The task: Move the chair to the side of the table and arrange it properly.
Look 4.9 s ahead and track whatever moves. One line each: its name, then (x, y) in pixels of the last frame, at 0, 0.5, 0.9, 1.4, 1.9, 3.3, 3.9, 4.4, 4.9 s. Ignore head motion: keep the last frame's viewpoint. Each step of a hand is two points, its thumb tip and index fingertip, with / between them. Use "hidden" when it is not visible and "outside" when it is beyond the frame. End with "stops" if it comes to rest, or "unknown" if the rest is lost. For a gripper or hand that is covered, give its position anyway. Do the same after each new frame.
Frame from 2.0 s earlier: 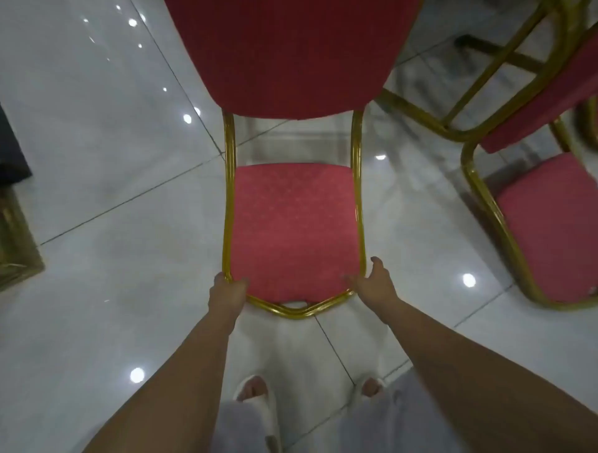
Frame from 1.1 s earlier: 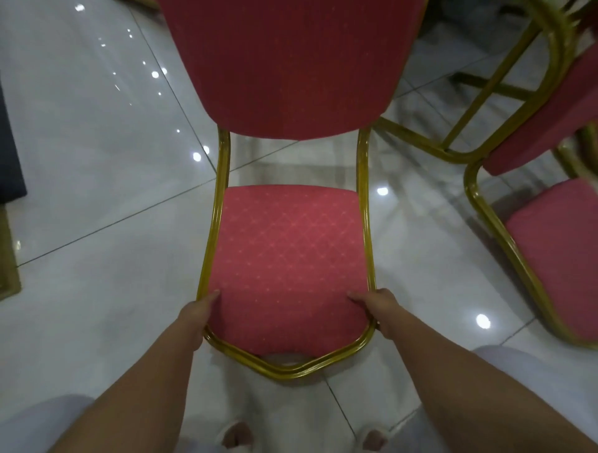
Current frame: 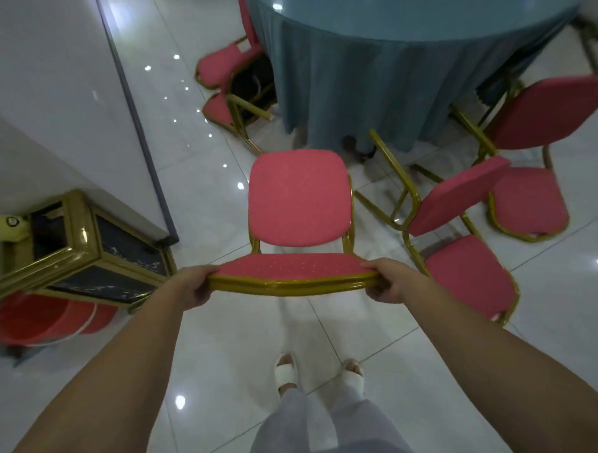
red banquet chair with gold frame: (299, 234) (301, 217) (246, 222) stops
red banquet chair with gold frame: (448, 229) (448, 229) (448, 229) (448, 229) (448, 229) (448, 229) (448, 229) (433, 239) (455, 240)
left hand: (219, 271)/(217, 276) (213, 227)/(203, 225) (307, 271)/(297, 273) (469, 293)/(468, 289) (570, 244)/(569, 244) (596, 337)/(584, 335) (472, 304)/(452, 310) (457, 307)/(444, 310) (490, 315)/(474, 320)
right hand: (358, 270)/(362, 273) (357, 221)/(356, 230) (410, 262)/(407, 259) (595, 330)/(587, 329) outside outside (515, 287)/(520, 279) (499, 281)/(501, 283) (555, 293)/(556, 296)

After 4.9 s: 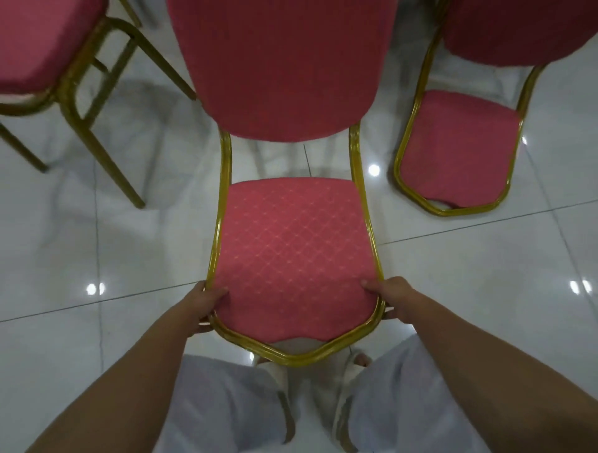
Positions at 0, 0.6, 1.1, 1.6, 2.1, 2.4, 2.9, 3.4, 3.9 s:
red banquet chair with gold frame: (292, 168) (300, 140) (276, 108) (262, 125) stops
left hand: (228, 285)/(217, 285) outside unknown
right hand: (359, 284)/(370, 290) outside unknown

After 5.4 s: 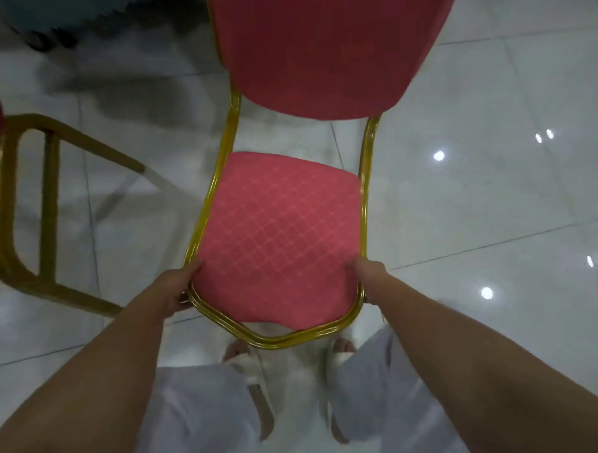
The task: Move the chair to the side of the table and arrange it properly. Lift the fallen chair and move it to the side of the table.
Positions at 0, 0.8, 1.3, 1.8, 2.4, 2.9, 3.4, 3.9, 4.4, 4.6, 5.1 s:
red banquet chair with gold frame: (299, 149) hidden (239, 150) stops

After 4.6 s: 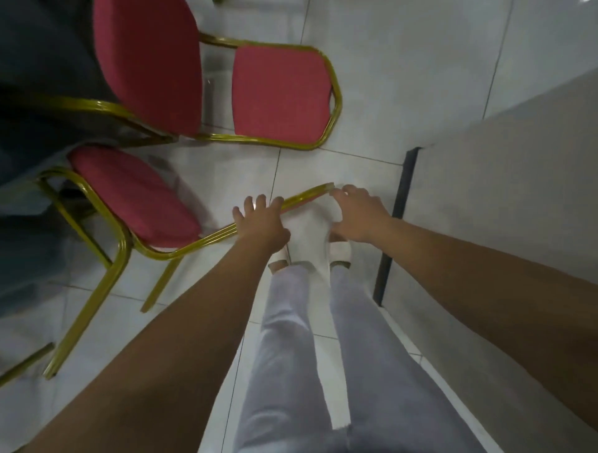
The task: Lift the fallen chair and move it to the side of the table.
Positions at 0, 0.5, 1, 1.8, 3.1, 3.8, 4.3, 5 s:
red banquet chair with gold frame: (168, 229) (184, 231) (161, 234) (102, 283) (4, 405) (100, 304) stops
left hand: (286, 231)/(280, 198) (277, 212)/(282, 203) (260, 238)/(263, 231) (68, 445)/(76, 411) outside outside (238, 253)/(181, 187) outside
right hand: (331, 226)/(333, 193) (318, 199)/(309, 199) (311, 221)/(306, 228) (249, 291)/(217, 291) outside outside/(95, 405) (341, 193)/(335, 116) outside

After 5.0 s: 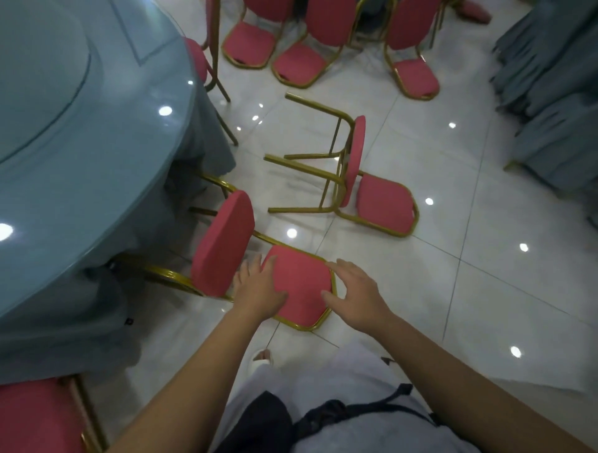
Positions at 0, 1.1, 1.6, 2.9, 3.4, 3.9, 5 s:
red banquet chair with gold frame: (250, 262) (250, 262) (250, 262) (273, 262) (288, 254) (200, 272) (200, 272)
left hand: (286, 290)/(271, 251) (371, 290)/(343, 300) (334, 308)/(313, 313) (313, 320)/(297, 329) (306, 348)/(310, 352) (361, 255)/(327, 262) (444, 156)/(433, 138)
right hand: (322, 289)/(326, 260) (382, 219)/(359, 207) (340, 260)/(322, 250) (335, 258)/(322, 247) (334, 227)/(340, 226) (351, 182)/(334, 179) (501, 148)/(506, 141)

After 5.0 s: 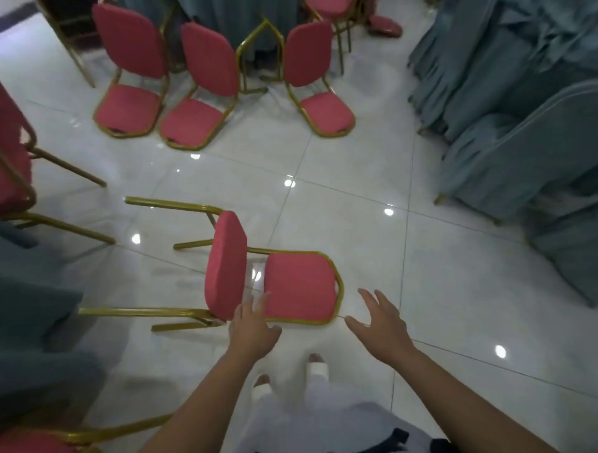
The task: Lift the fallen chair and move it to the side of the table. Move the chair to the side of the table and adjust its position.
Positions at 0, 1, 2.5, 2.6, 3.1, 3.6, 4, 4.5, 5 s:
red banquet chair with gold frame: (250, 278) (250, 278) (266, 286) (263, 283) (249, 278) (200, 262) (134, 294) stops
left hand: (277, 327)/(265, 291) (354, 295)/(330, 289) (316, 321)/(298, 332) (315, 322)/(295, 335) (275, 349)/(278, 349) (247, 320)/(198, 310) (243, 187)/(234, 175) (240, 116)/(220, 108) (182, 60)/(164, 56)
right hand: (346, 315)/(360, 288) (393, 256)/(382, 237) (324, 266)/(311, 251) (328, 261)/(315, 247) (313, 220)/(309, 220) (291, 211)/(282, 204) (269, 157)/(260, 156) (274, 86)/(268, 83) (210, 31)/(207, 27)

